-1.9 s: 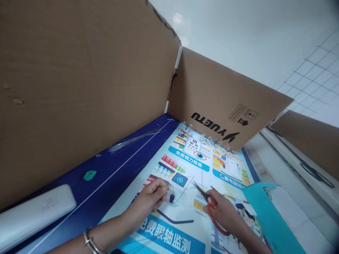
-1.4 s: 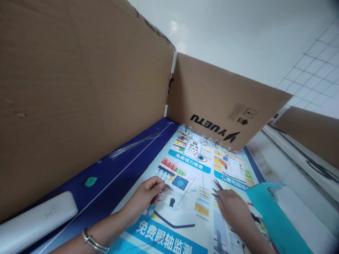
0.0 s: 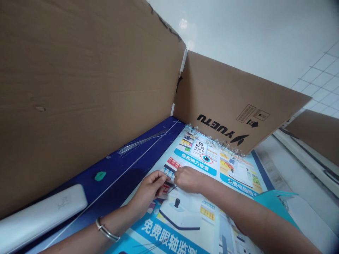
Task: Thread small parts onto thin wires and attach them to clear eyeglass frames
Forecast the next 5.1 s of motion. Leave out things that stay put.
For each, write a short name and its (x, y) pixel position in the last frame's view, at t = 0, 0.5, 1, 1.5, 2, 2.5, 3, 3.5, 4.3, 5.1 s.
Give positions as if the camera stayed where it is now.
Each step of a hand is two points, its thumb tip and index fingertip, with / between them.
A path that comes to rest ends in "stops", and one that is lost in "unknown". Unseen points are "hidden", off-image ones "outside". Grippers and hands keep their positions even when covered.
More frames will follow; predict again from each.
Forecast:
thin metal wire: (171, 180) (171, 180) (175, 179) (177, 177) (179, 187) (170, 195) (178, 190) (170, 183) (171, 186) (174, 187)
left hand: (167, 175)/(169, 181) (165, 175)/(166, 182) (165, 175)/(167, 182) (167, 177)/(168, 184) (171, 184)/(172, 189) (175, 198)/(175, 202) (175, 198)/(175, 204) (166, 178)/(169, 178) (170, 184)/(171, 185) (172, 188)/(171, 192)
right hand: (180, 183)/(181, 184) (185, 184)/(182, 182) (191, 177)/(188, 179) (218, 161)/(216, 161) (191, 189)/(192, 195) (174, 191)/(167, 183) (181, 186)/(180, 180) (176, 189)/(172, 193) (170, 193)/(168, 200) (171, 193)/(169, 203)

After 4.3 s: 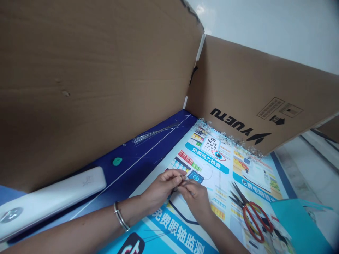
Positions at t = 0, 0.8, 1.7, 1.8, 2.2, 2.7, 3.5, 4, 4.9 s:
thin metal wire: (183, 180) (185, 181) (188, 186) (188, 187) stops
left hand: (181, 178)/(183, 179) (184, 182)/(183, 186) (186, 189)/(187, 190) (186, 191)/(188, 191) (185, 191)/(186, 192) (186, 191)/(185, 195) (186, 193)/(186, 198) (188, 193)/(187, 198) (187, 193)/(187, 196)
right hand: (181, 187)/(179, 193) (182, 187)/(180, 197) (183, 191)/(175, 192) (183, 192)/(175, 193) (182, 192)/(175, 193) (186, 195)/(182, 200) (196, 190)/(191, 192) (197, 190)/(192, 193) (194, 188)/(190, 191)

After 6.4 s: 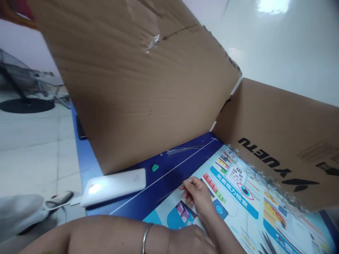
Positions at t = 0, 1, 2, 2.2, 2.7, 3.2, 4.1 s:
thin metal wire: (179, 189) (174, 176) (228, 215) (225, 216) (222, 209) (240, 227) (241, 239)
left hand: outside outside (244, 199)/(240, 201) (238, 200)/(235, 202) (231, 193)/(229, 194) (244, 219)/(240, 222) (245, 242)/(250, 246)
right hand: (187, 180)/(185, 186) (175, 174)/(177, 178) outside outside outside (242, 246)/(242, 246) (237, 247)/(235, 248)

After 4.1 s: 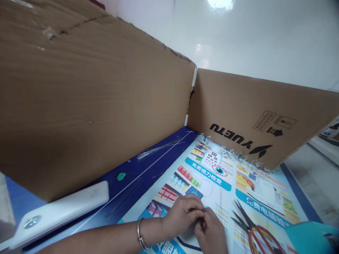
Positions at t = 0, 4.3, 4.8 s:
right hand: (202, 221)/(200, 223) (217, 156)/(216, 148) (209, 151)/(210, 145)

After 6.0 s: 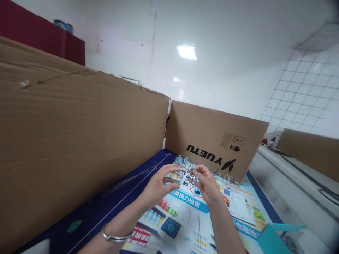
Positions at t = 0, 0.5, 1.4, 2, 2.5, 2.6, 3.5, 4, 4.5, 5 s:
cluster of clear parts on wire: (187, 177) (185, 177) (182, 180) (180, 177) (181, 176) (180, 177) (176, 185) (174, 191) (176, 186) (188, 175)
left hand: (178, 184)/(182, 171) (172, 182)/(176, 174) (171, 183)/(174, 180) (167, 173)/(167, 170) (165, 168)/(169, 165) (163, 164)/(168, 163) (175, 195)/(178, 170) (173, 204)/(178, 179) (173, 200)/(176, 177) (172, 179)/(174, 168)
right hand: (196, 172)/(196, 169) (195, 175)/(196, 173) (191, 177)/(193, 176) (192, 177)/(194, 175) (194, 175)/(195, 174) unknown

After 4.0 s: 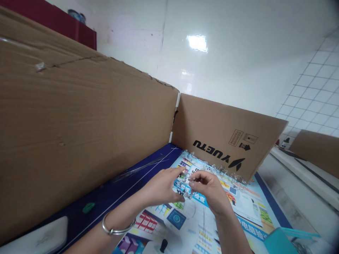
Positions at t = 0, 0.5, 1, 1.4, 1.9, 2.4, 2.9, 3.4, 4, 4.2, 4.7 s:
cluster of clear parts on wire: (185, 186) (186, 181) (199, 171) (196, 173) (194, 175) (189, 174) (188, 175) (188, 178) stops
left hand: (182, 198)/(188, 173) (183, 195)/(186, 172) (183, 173)/(185, 162) (182, 174)/(187, 169) (181, 177)/(187, 176) (172, 171)/(172, 171) (171, 174)/(171, 173) (176, 176)/(176, 176) (185, 181)/(184, 180) (184, 181)/(184, 179) (181, 178)/(179, 177)
right hand: (191, 183)/(191, 180) (194, 180)/(195, 176) (213, 171)/(214, 169) (207, 171)/(208, 168) (201, 172)/(203, 169) (200, 178)/(203, 171) (203, 181)/(203, 176) (202, 180)/(202, 180) (201, 178)/(199, 175) (201, 177)/(200, 175) (202, 175)/(202, 174)

